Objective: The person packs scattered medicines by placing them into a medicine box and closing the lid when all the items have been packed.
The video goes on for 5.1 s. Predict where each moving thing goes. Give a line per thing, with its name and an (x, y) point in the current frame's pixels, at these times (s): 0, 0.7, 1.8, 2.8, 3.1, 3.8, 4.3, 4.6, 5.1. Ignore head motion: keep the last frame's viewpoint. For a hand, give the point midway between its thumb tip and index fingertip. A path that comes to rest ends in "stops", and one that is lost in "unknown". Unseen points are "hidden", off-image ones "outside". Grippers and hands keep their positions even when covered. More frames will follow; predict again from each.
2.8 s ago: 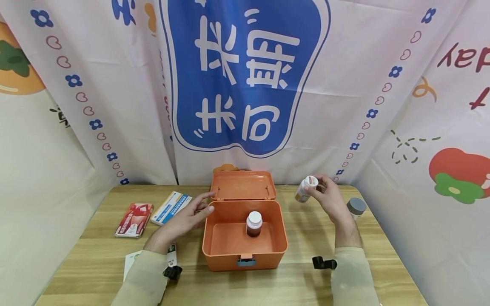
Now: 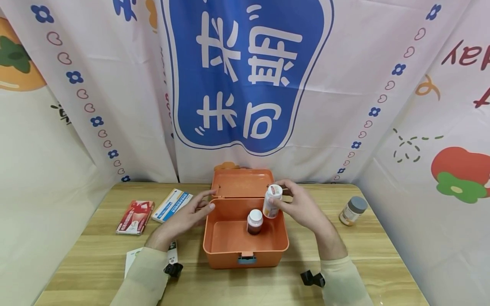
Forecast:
white pill bottle with orange label: (272, 201) (270, 207) (267, 216) stops
right hand: (264, 193) (261, 199) (259, 211) (259, 207) (259, 198) (272, 182) (281, 175) (288, 171) (301, 169)

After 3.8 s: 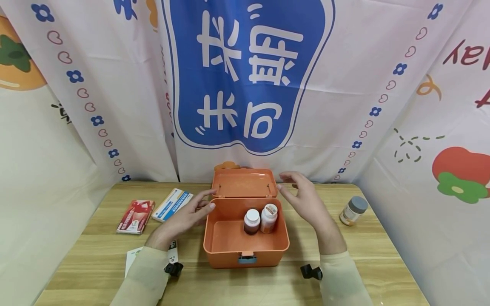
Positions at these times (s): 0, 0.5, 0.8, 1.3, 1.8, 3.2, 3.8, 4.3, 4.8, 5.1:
pill bottle with gray cap: (353, 211) (353, 211) (353, 211) (353, 211) (353, 211) (353, 211) (353, 211) (350, 213) (345, 210) (339, 207)
right hand: (272, 181) (282, 174) (288, 171) (302, 169) (317, 169) (351, 179) (351, 189) (347, 191) (342, 189) (334, 188)

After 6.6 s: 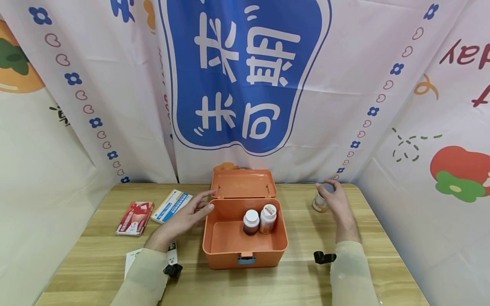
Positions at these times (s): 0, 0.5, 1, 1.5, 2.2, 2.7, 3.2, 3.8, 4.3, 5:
pill bottle with gray cap: (322, 198) (323, 198) (323, 197) (320, 193) (311, 182) (300, 179) (289, 180) (274, 182) (261, 190) (245, 201)
right hand: (315, 182) (317, 187) (318, 188) (317, 183) (307, 174) (296, 171) (285, 172) (270, 176) (255, 183) (238, 194)

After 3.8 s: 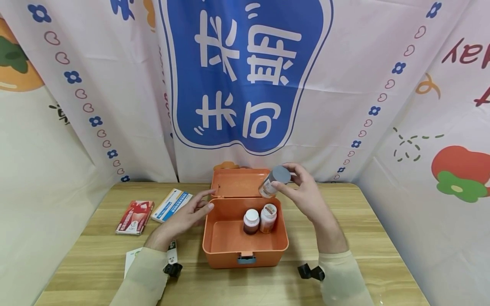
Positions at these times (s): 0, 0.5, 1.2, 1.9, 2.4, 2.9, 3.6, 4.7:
pill bottle with gray cap: (274, 182) (261, 189) (245, 200) (238, 209) (236, 217) (236, 221) stops
right hand: (270, 175) (256, 182) (238, 194) (228, 205) (224, 213) (226, 216) (226, 218) (230, 210)

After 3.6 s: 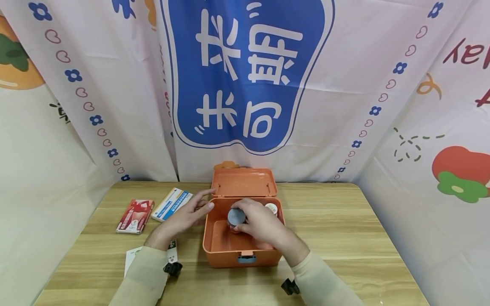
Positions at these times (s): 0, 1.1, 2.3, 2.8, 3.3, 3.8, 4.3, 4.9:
left hand: (209, 196) (209, 197) (209, 196) (210, 197) (210, 197) (209, 197) (196, 193) (177, 188)
right hand: (226, 218) (230, 209) (261, 188) (266, 188) (267, 193) stops

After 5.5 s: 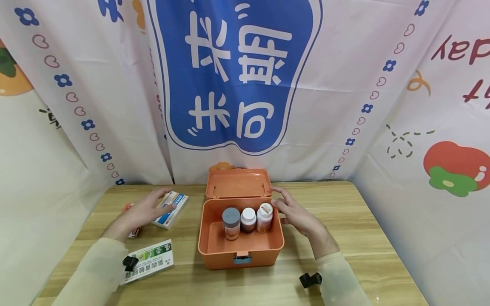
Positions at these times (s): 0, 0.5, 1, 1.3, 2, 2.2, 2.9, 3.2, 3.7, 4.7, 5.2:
blue and white medicine carton: (170, 209) (170, 209) (171, 209) (171, 209) (174, 203) (175, 202) (179, 196) (183, 196) (192, 196) (219, 207) (228, 216)
left hand: (168, 197) (169, 203) (167, 207) (166, 209) (168, 203) (168, 201) (174, 197) (178, 197) (188, 198) (214, 210) (224, 220)

